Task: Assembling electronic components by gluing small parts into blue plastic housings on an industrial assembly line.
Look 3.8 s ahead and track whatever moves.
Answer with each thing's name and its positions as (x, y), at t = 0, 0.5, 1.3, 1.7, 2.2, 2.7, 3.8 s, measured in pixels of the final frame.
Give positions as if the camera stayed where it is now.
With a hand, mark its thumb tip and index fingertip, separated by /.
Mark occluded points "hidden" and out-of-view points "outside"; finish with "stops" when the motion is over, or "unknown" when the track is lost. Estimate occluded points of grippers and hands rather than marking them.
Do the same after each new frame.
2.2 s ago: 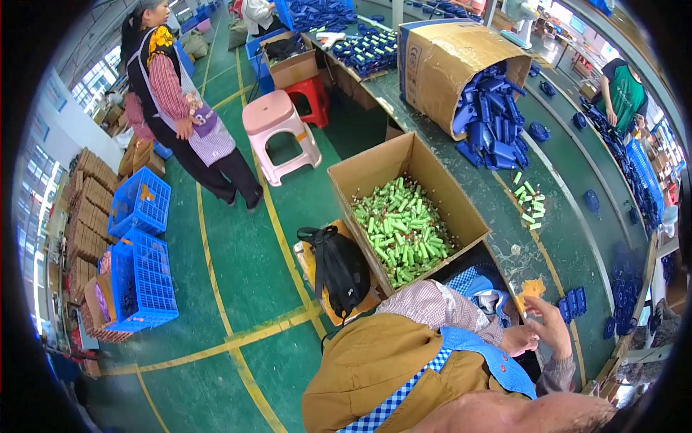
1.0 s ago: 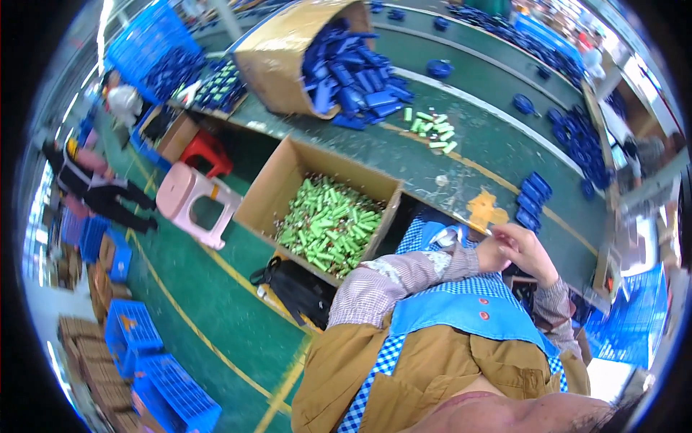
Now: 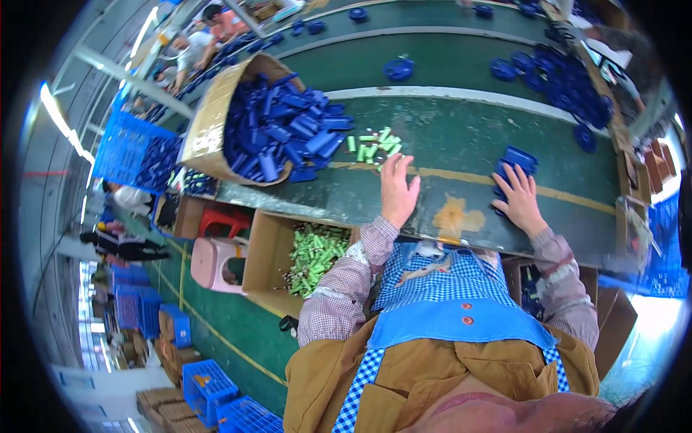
left hand: (415, 180)/(409, 160) (318, 174)/(298, 183) (266, 186)/(260, 192) (271, 195)/(262, 198) (278, 199)/(276, 201) (278, 201)/(281, 203) (314, 197)/(298, 193)
right hand: (495, 205)/(496, 175) (483, 190)/(477, 157) (409, 164)/(397, 141) (331, 107)/(331, 98) (304, 92)/(305, 89) (305, 92)/(304, 91) (313, 93)/(316, 94)

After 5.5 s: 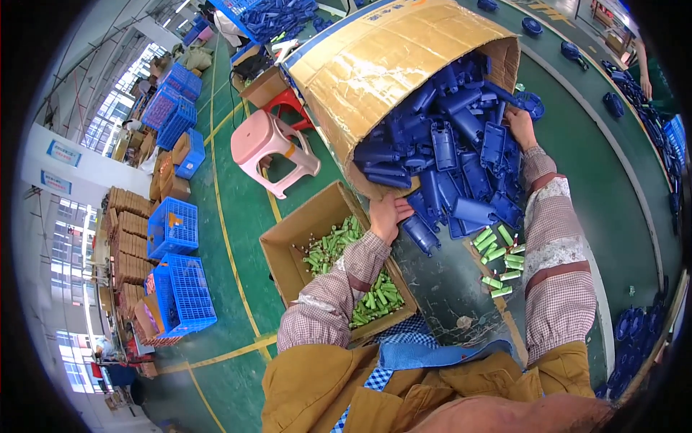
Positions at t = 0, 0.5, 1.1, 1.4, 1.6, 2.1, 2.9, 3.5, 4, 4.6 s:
large taped cardboard box of blue housings: (405, 92) (401, 95) (419, 93) stops
bunch of blue plastic housings: (470, 184) (470, 184) (476, 190) (480, 195) (482, 194) (483, 194) (484, 195) (528, 239) (557, 312) (560, 317)
left hand: (391, 191)/(399, 194) (399, 198)/(407, 202) (454, 204)/(426, 181) (471, 205)/(439, 170) (474, 207)/(445, 167) (472, 209)/(444, 166) (474, 207)/(451, 164) (526, 252)/(519, 196) (553, 299)/(562, 262) (444, 363)/(456, 360)
right hand: (506, 112)/(501, 110) (507, 116)/(504, 117) (509, 139)/(506, 137) (500, 156)/(502, 146) (498, 163)/(504, 149) (500, 176)/(504, 158) (509, 180)/(511, 158) (564, 231)/(573, 210) (584, 327)/(597, 314) (451, 430)/(456, 426)

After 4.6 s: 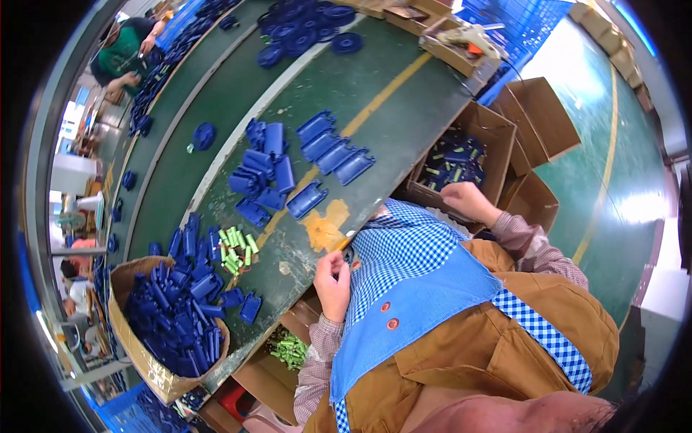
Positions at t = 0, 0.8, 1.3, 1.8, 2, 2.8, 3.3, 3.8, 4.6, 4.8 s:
left hand: (344, 265)/(337, 255) (353, 267)/(352, 261) (348, 263)/(346, 254) (317, 287)/(311, 281) (313, 301)/(308, 298) (286, 295)/(285, 295) (312, 255)/(311, 255) (319, 260)/(315, 259) (281, 206)/(266, 187) (270, 163)/(256, 141)
right hand: (445, 200)/(442, 194) (441, 206)/(443, 206) (446, 194)/(445, 193) (460, 241)/(462, 240) (449, 239)/(448, 233) (392, 228)/(390, 229) (434, 220)/(431, 223) (455, 218)/(455, 217) (336, 166)/(315, 146) (321, 154)/(293, 137)

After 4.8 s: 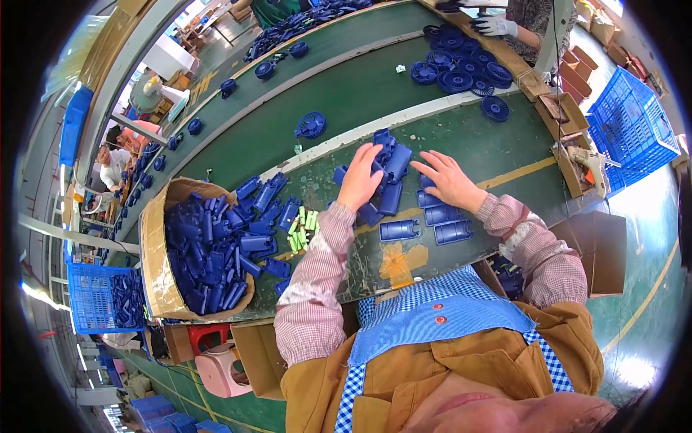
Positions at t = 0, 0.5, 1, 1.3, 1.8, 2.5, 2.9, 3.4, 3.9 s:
blue plastic housing half: hidden hidden hidden hidden (387, 147) (387, 147) (387, 147) (385, 153) (394, 123)
blue plastic housing half: hidden hidden (398, 165) (407, 165) (445, 139) hidden hidden (432, 162) (432, 162)
blue plastic housing half: hidden hidden hidden hidden (389, 156) (389, 156) (391, 142) (422, 146) (426, 145)
blue plastic housing half: (383, 141) (370, 140) (375, 140) (373, 141) (365, 140) (350, 143) stops
left hand: (380, 175)/(379, 148) (383, 153)/(382, 143) (390, 160)/(385, 140) (391, 162)/(385, 141) (383, 166)/(379, 141) (374, 166)/(369, 141) (372, 168)/(367, 142) (380, 163)/(394, 153) (380, 139)/(378, 136)
right hand: (426, 192)/(412, 165) (405, 173)/(389, 155) (419, 175)/(401, 155) (427, 173)/(413, 152) (448, 146)/(450, 132) (413, 155)/(404, 148) (395, 140)/(392, 135) (428, 139)/(426, 135) (472, 165)/(470, 160)

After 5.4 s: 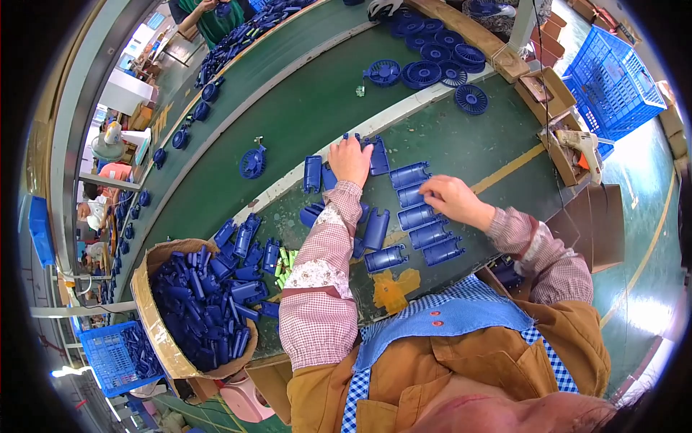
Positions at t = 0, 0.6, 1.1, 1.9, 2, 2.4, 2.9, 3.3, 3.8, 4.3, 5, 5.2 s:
bunch of blue plastic housings: (346, 222) (346, 222) (346, 222) (346, 222) (346, 222) (346, 222) (333, 216) hidden hidden hidden hidden hidden
blue plastic housing half: (443, 252) hidden hidden (470, 234) (477, 234) stops
blue plastic housing half: (429, 235) (426, 231) (440, 216) (460, 219) (465, 217) stops
blue plastic housing half: (417, 216) (418, 215) (430, 205) (454, 200) stops
blue plastic housing half: (413, 196) (417, 194) (430, 188) (452, 180) stops
blue plastic housing half: (355, 146) (391, 140) (402, 134) (429, 127) stops
blue plastic housing half: (410, 175) (410, 176) (426, 167) (445, 161) stops
blue plastic housing half: (377, 157) (397, 158) (412, 149) (436, 144) stops
blue plastic housing half: hidden hidden hidden hidden hidden hidden hidden (349, 189) (382, 164) (390, 166) (387, 174) (388, 174)
blue plastic housing half: hidden hidden hidden hidden hidden hidden hidden (351, 198) (383, 166) (404, 155) (408, 201) (408, 201)
small stack of blue housings: hidden hidden hidden hidden hidden (320, 215) (326, 220) (323, 216) (302, 231) stops
left hand: (369, 151)/(358, 147) (387, 153)/(384, 133) (414, 149)/(401, 134) (347, 180)/(336, 164) (321, 226)/(312, 213) (303, 285)/(296, 279) (322, 221)/(322, 194) (327, 227)/(312, 208) (366, 188)/(350, 169) (385, 173)/(377, 163) (356, 174)/(359, 168) (346, 175)/(355, 163)
right hand: (429, 199)/(426, 193) (420, 281)/(408, 246) (424, 262)/(416, 231) (462, 245)/(457, 212) (464, 242)/(458, 213) (423, 278)/(402, 258) (350, 216)/(343, 179) (356, 206)/(348, 178) (394, 181)/(384, 155) (412, 161)/(404, 143) (401, 186)/(397, 177) (406, 179)/(401, 170)

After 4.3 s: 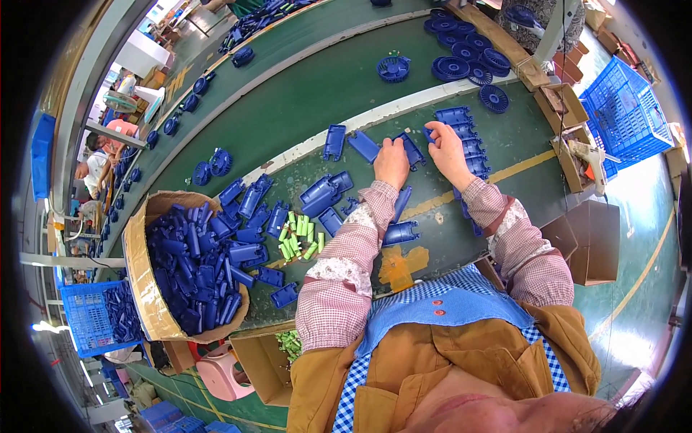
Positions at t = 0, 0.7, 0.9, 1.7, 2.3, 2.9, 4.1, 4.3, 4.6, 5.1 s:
blue plastic housing half: (334, 142) (334, 142) (334, 142) (334, 142) (334, 142) (336, 138) (392, 126) stops
blue plastic housing half: (363, 145) (360, 139) (370, 147) (374, 123) (384, 134) (400, 142) stops
blue plastic housing half: (430, 135) (429, 179) (429, 179) (429, 179) (433, 173) (424, 171) stops
blue plastic housing half: (401, 202) (401, 202) (401, 202) (401, 202) (401, 202) (401, 202) (416, 209) (432, 190) stops
left hand: (404, 154)/(399, 143) (377, 150)/(382, 144) (367, 150)/(377, 140) (380, 131)/(377, 115) (372, 135)/(369, 130) (328, 134)/(340, 125) (380, 127)/(377, 119) (365, 134)/(363, 124) (375, 242)/(374, 232) (413, 270)/(413, 261)
right hand: (433, 146)/(428, 128) (420, 167)/(417, 158) (425, 162)/(422, 152) (429, 213)/(425, 203) (432, 215)/(430, 193) (418, 210)/(410, 190) (426, 220)/(416, 209) (437, 214)/(427, 198) (436, 238)/(428, 229) (441, 252)/(436, 248)

